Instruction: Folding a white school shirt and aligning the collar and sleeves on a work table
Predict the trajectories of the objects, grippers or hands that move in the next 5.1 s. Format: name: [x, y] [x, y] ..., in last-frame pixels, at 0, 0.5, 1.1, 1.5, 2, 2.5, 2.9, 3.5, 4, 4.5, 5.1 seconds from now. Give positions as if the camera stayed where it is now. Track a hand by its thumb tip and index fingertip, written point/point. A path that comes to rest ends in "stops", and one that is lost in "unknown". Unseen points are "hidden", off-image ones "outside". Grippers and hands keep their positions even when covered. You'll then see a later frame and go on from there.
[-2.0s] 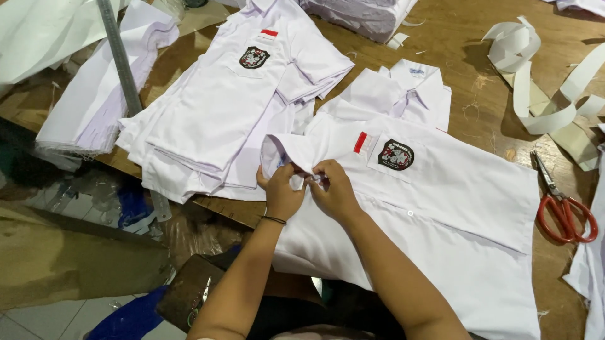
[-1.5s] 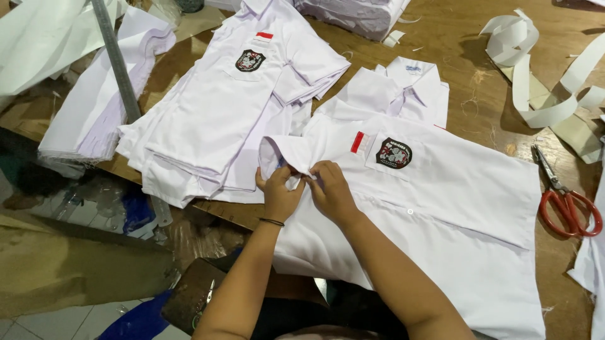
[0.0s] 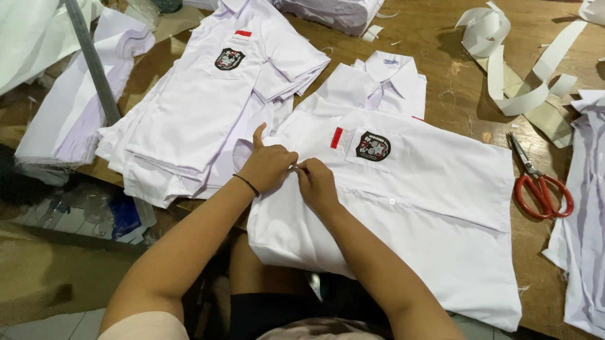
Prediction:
left hand: [292, 169]/[289, 165] [291, 170]/[291, 166] [289, 164]/[290, 165] [294, 169]/[294, 161] [291, 166]/[290, 165] [292, 165]/[292, 164] [292, 164]/[294, 166] [287, 169]/[287, 169] [273, 170]/[278, 170] [320, 188]/[329, 184] [317, 179]/[316, 180]
right hand: [299, 170]/[299, 171] [300, 165]/[299, 168] [302, 169]/[300, 173] [302, 170]/[303, 174] [302, 169]/[300, 167] [298, 170]/[298, 166] [297, 170]/[298, 167] [295, 176]/[296, 167] [297, 180]/[296, 163] [337, 191]/[339, 178] [321, 189]/[321, 185]

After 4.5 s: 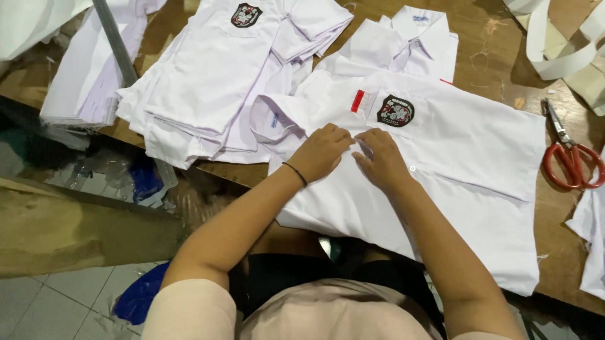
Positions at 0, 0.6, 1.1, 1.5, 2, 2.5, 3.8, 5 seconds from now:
left hand: [337, 152]/[347, 147] [335, 142]/[334, 143] [331, 139]/[331, 138] [334, 152]/[336, 151] [341, 147]/[339, 144] [338, 146]/[338, 146] [338, 145]/[336, 147] [335, 152]/[341, 131]
right hand: [355, 155]/[357, 142] [339, 153]/[339, 149] [340, 148]/[340, 143] [342, 142]/[343, 143] [345, 139]/[348, 142] [342, 140]/[349, 144] [338, 150]/[342, 147] [338, 153]/[342, 147]

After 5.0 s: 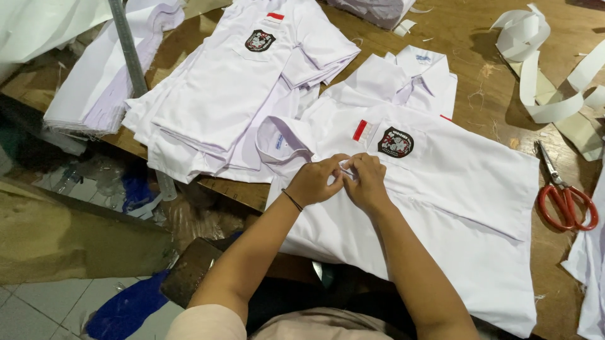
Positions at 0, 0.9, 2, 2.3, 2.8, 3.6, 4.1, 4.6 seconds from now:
left hand: [339, 177]/[347, 158] [339, 167]/[336, 171] [352, 182]/[354, 173] [378, 185]/[381, 182] [379, 186]/[383, 181] [380, 187]/[381, 183] stops
right hand: [342, 178]/[346, 173] [346, 171]/[346, 171] [382, 195]/[387, 185] [389, 193]/[393, 190] [382, 191]/[386, 190] stops

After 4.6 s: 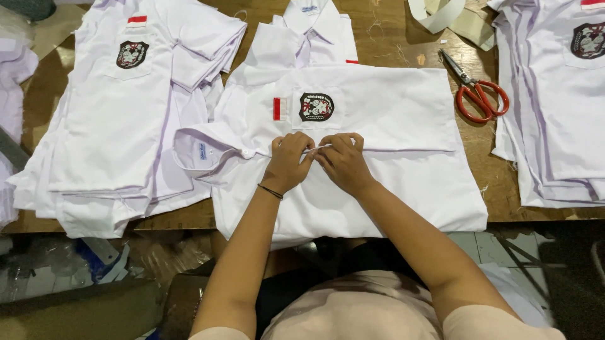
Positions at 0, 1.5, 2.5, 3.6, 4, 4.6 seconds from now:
left hand: [315, 151]/[311, 151] [313, 157]/[313, 155] [317, 159]/[314, 155] [352, 164]/[352, 152] [361, 150]/[360, 145] [358, 149]/[358, 147]
right hand: [315, 155]/[321, 154] [319, 152]/[326, 157] [320, 152]/[320, 154] [380, 153]/[375, 149] [391, 150]/[392, 154] [356, 159]/[360, 155]

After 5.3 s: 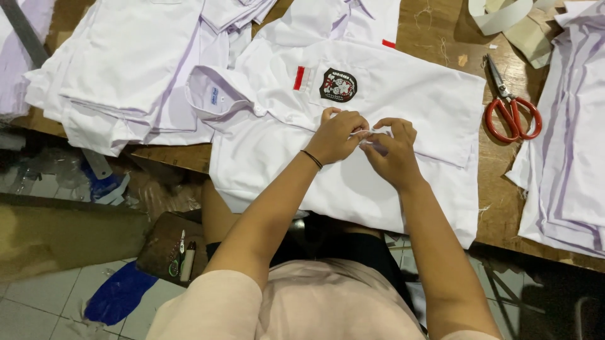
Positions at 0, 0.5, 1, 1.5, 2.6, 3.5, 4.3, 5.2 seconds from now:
left hand: [367, 133]/[365, 133] [369, 135]/[364, 134] [368, 138]/[364, 133] [367, 137]/[363, 133] [366, 140]/[364, 138] [370, 140]/[367, 139] [368, 140]/[370, 133] [421, 135]/[422, 128]
right hand: [360, 144]/[369, 144] [365, 140]/[371, 141] [363, 142]/[375, 142] [360, 137]/[370, 142] [367, 136]/[373, 138] [371, 134]/[373, 139] [408, 147]/[407, 143] [440, 143]/[436, 147]

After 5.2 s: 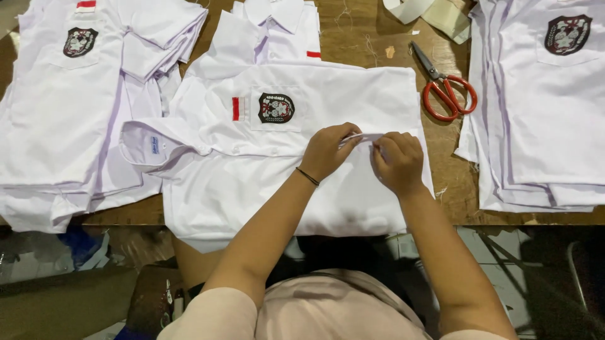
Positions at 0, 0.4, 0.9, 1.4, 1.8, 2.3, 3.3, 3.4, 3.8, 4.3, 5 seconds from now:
left hand: [360, 139]/[359, 132] [358, 144]/[361, 138] [362, 147]/[358, 146] [361, 150]/[357, 149] [359, 147]/[356, 148] [359, 153]/[356, 151] [361, 151]/[360, 146] [361, 150]/[360, 146] [360, 150]/[360, 148] [358, 152]/[359, 153] [363, 150]/[364, 142]
right hand: [380, 143]/[377, 147] [359, 153]/[363, 148] [355, 155]/[365, 151] [359, 154]/[367, 154] [357, 153]/[366, 154] [355, 154]/[366, 153] [358, 148]/[369, 151] [358, 148]/[369, 152] [360, 148]/[371, 155] [361, 149]/[372, 156] [366, 147]/[372, 155]

